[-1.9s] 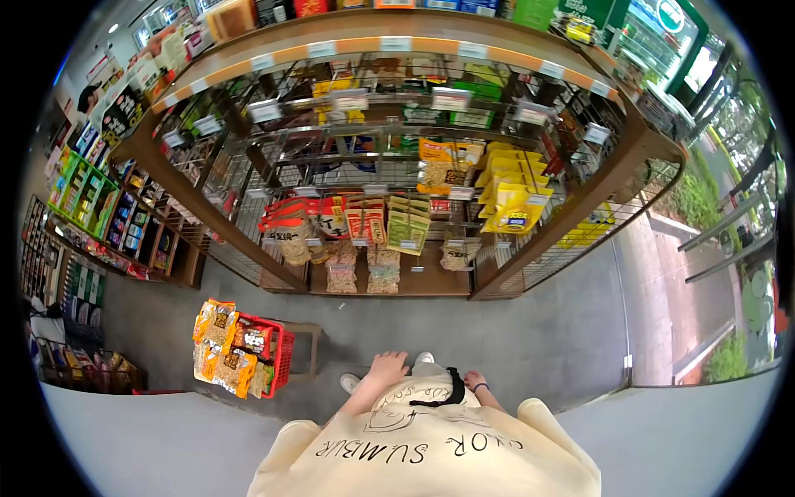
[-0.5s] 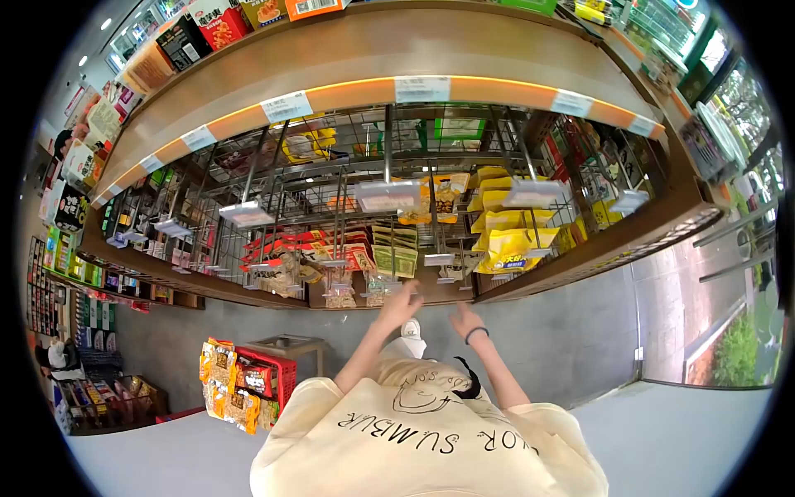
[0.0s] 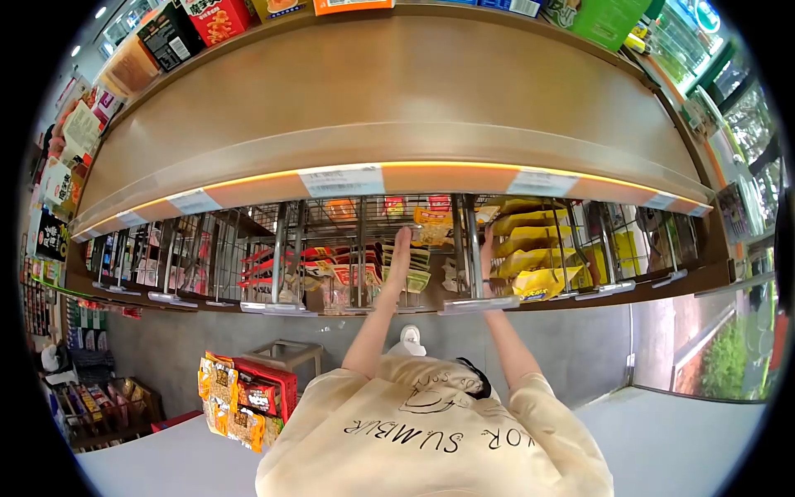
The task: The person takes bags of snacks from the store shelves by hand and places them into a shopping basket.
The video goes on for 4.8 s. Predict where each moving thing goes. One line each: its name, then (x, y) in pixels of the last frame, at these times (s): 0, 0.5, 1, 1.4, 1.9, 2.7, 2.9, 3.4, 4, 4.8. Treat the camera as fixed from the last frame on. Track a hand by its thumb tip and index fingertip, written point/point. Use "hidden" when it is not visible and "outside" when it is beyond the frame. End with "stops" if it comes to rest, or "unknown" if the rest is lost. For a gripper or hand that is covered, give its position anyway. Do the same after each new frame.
orange peanut bag: (442, 225) (447, 239) (450, 272) (459, 293) (459, 336) (459, 388) (459, 404) (398, 439) (297, 459) (260, 454)
left hand: (410, 239)/(408, 231) (406, 259)/(411, 257) (415, 291)/(415, 293) (430, 308)/(429, 312) (424, 349)/(423, 355) (435, 408)/(439, 410) (436, 425)/(438, 427) (391, 464)/(397, 464) (301, 480)/(309, 482) (273, 479)/(278, 482)
right hand: (463, 244)/(491, 228) (459, 272)/(464, 265) (466, 299)/(466, 297) (480, 324)/(490, 305) (477, 368)/(486, 349) (483, 406)/(487, 391) (483, 419)/(487, 404) (431, 443)/(433, 427) (324, 461)/(322, 447) (283, 448)/(275, 436)

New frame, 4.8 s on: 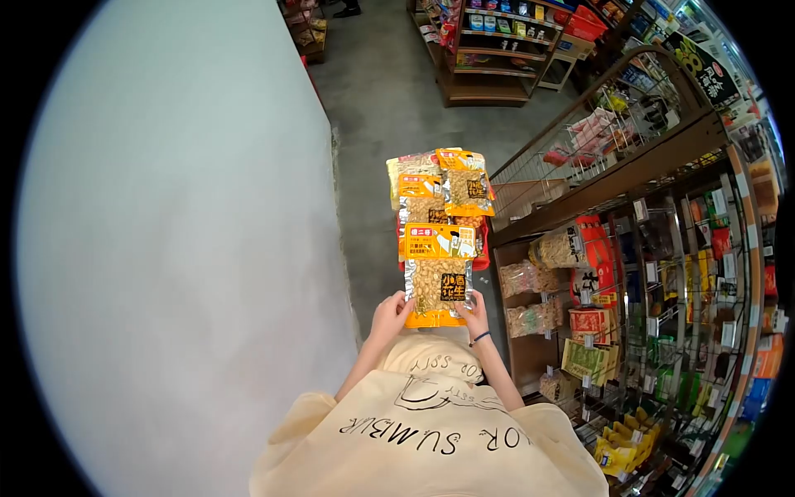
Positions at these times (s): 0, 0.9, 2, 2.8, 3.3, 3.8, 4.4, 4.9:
orange peanut bag: (439, 275) (472, 180) stops
left hand: (413, 301)/(405, 306) (462, 193)/(454, 195) (453, 195)/(443, 199) (473, 248)/(464, 246) (442, 298)/(440, 286) (403, 329)/(406, 316) (447, 358)/(455, 348) (489, 437)/(498, 429)
right hand: (456, 304)/(466, 291) (490, 201)/(495, 195) (480, 202)/(486, 199) (502, 249)/(503, 250) (490, 340)/(491, 341) (466, 390)/(466, 392) (469, 415)/(469, 413) (448, 453)/(447, 451)

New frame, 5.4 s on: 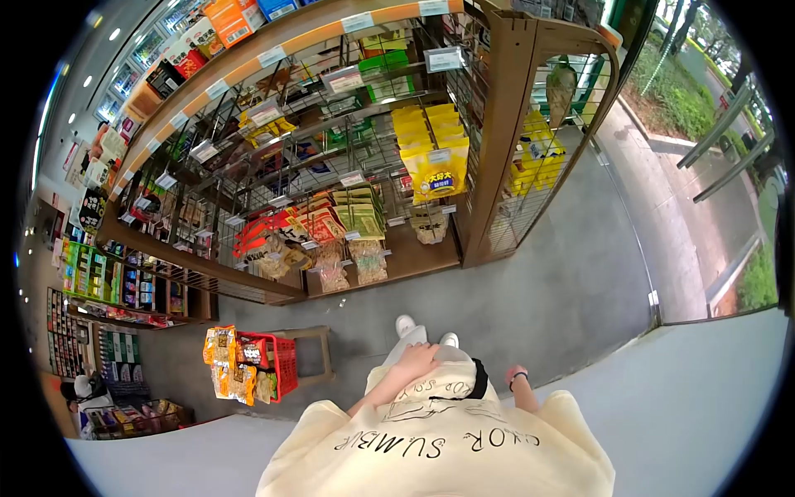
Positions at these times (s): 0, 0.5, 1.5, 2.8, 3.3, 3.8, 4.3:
yellow sunflower seed bag: (439, 171) (439, 171) (439, 171) (440, 185) (441, 185) (445, 188) (436, 238)
left hand: (436, 363)/(437, 349) (429, 320)/(428, 307) (418, 188)/(410, 177) (424, 202)/(422, 200) (426, 204)/(423, 205) (429, 208)/(425, 210) (427, 263)/(424, 262)
right hand: (513, 365)/(512, 364) (499, 317)/(500, 319) (471, 182)/(458, 184) (464, 200)/(460, 201) (466, 197)/(460, 199) (472, 202)/(464, 206) (466, 244)/(455, 246)

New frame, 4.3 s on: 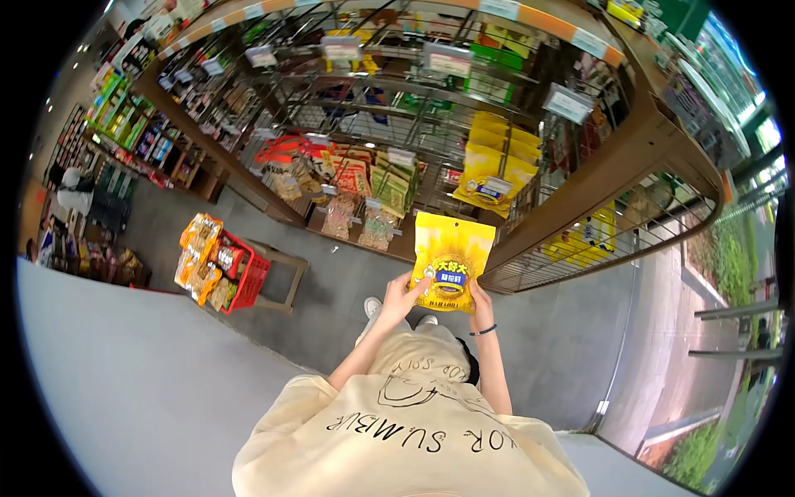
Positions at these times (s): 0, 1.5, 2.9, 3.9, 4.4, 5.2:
yellow sunflower seed bag: (450, 262) (231, 321) (204, 249) (212, 252) stops
left hand: (427, 281)/(425, 277) (227, 338)/(234, 339) (200, 262)/(203, 266) (209, 268)/(210, 273) (214, 293)/(216, 294) (225, 333)/(225, 327)
right hand: (473, 283)/(463, 277) (241, 315)/(245, 314) (209, 243)/(215, 243) (217, 245)/(227, 239) (273, 252)/(283, 249) (323, 311)/(333, 309)

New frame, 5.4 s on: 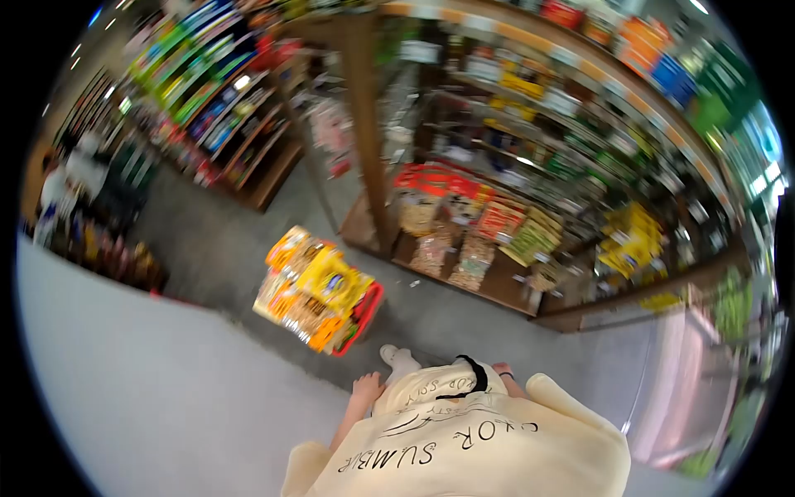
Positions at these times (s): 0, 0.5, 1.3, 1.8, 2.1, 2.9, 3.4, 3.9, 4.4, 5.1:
yellow sunflower seed bag: (622, 251) (622, 251) (622, 251) (622, 251) (630, 254) (632, 268) (641, 281) (635, 303) (602, 351) (497, 379)
left hand: (384, 386)/(378, 377) (510, 357)/(505, 344) (568, 360)/(564, 354) (612, 271)/(606, 259) (623, 258)/(615, 246) (628, 268)/(617, 265) (638, 280)/(625, 278) (631, 303)/(618, 303) (599, 354)/(584, 355) (487, 396)/(481, 395)
right hand: (489, 366)/(493, 366) (522, 400)/(521, 400) (588, 355)/(589, 349) (633, 277)/(640, 274) (630, 268)/(632, 265) (632, 283)/(633, 280) (647, 293)/(645, 290) (645, 312)/(641, 311) (603, 363)/(599, 359) (508, 388)/(503, 380)

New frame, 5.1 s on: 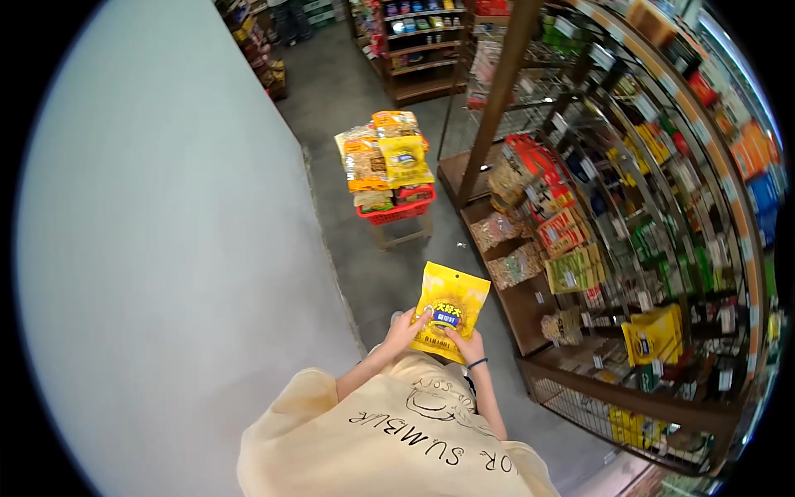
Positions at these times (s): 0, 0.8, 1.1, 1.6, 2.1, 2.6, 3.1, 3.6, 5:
yellow sunflower seed bag: (448, 312) (350, 245) (346, 199) (353, 149) (353, 141) (353, 146) (352, 147) (348, 147) (368, 166)
left hand: (428, 312)/(424, 314) (342, 255)/(344, 256) (337, 211)/(338, 213) (342, 159)/(341, 164) (343, 153)/(342, 158) (345, 160)/(344, 166) (343, 164)/(342, 175) (334, 191)/(334, 204) (442, 331)/(444, 325)
right hand: (449, 330)/(452, 324) (364, 263)/(370, 259) (363, 213)/(367, 217) (372, 166)/(380, 164) (369, 156)/(378, 158) (368, 164)/(382, 162) (372, 167)/(381, 161) (373, 173)/(378, 168) (439, 391)/(439, 390)

